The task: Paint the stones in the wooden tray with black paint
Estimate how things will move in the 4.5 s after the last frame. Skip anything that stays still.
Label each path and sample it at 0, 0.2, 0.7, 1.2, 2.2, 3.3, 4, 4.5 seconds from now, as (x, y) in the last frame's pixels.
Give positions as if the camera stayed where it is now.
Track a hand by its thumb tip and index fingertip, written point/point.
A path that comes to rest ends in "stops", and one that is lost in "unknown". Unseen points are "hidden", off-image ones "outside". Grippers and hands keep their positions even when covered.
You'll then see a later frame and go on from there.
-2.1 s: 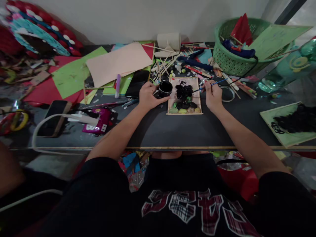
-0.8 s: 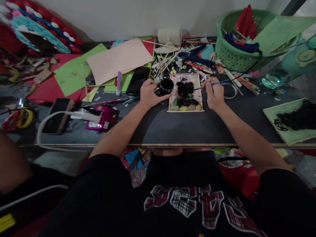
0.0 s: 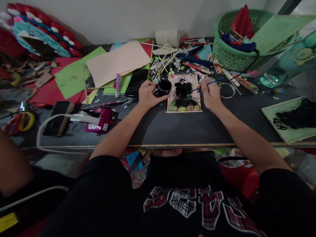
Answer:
small cup of black paint: (164, 87) (165, 87) (162, 84) stops
left hand: (170, 97)/(158, 91) (169, 97)/(158, 91) (167, 94)/(156, 89) stops
right hand: (204, 82)/(198, 90) (204, 80)/(200, 89) (200, 84)/(195, 90) (197, 88)/(193, 93) (199, 89)/(195, 94) (210, 77)/(205, 84) (204, 81)/(202, 89) (206, 78)/(204, 86)

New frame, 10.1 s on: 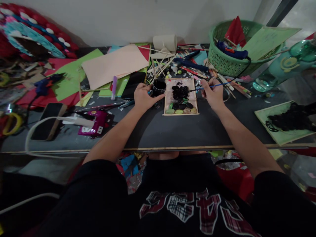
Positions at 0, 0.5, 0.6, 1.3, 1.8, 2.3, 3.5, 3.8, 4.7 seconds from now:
blue-handled paintbrush: (206, 88) (205, 91) (204, 91) (205, 91) (207, 88) (204, 93) (204, 94) (202, 98) (202, 101)
right hand: (201, 80)/(206, 87) (193, 88)/(201, 90) (193, 89)/(201, 91) (195, 92)/(202, 92) (197, 84)/(203, 87) (193, 92)/(201, 93) (191, 93)/(198, 93) (190, 96)/(198, 99) (194, 100)/(200, 103)

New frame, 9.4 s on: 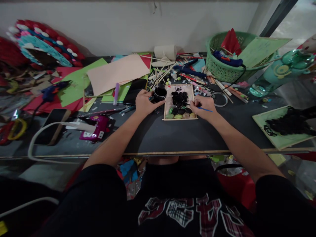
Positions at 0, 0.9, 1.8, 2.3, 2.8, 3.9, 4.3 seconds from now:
blue-handled paintbrush: (198, 108) (206, 109) (195, 113) (194, 113) (206, 97) (204, 100) (206, 98)
small cup of black paint: (159, 94) (167, 102) (173, 105) (173, 105) (155, 89) stops
left hand: (165, 102)/(155, 95) (168, 107)/(162, 93) (172, 110)/(167, 96) (172, 109)/(166, 95) (162, 97)/(150, 95) stops
right hand: (192, 104)/(198, 108) (190, 104)/(202, 110) (182, 108)/(189, 113) (181, 108)/(189, 113) (202, 88)/(210, 97) (199, 96)/(205, 100) (202, 94)/(210, 97)

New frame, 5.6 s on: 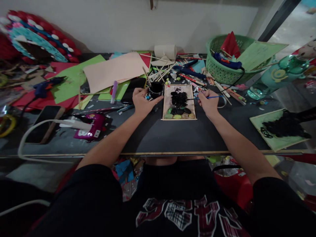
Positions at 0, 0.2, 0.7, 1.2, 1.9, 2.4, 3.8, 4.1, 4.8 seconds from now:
right hand: (198, 94)/(204, 99) (193, 95)/(200, 101) (192, 96)/(201, 103) (191, 96)/(199, 102) (198, 94)/(205, 98) (196, 91)/(205, 97) (195, 97)/(203, 101) stops

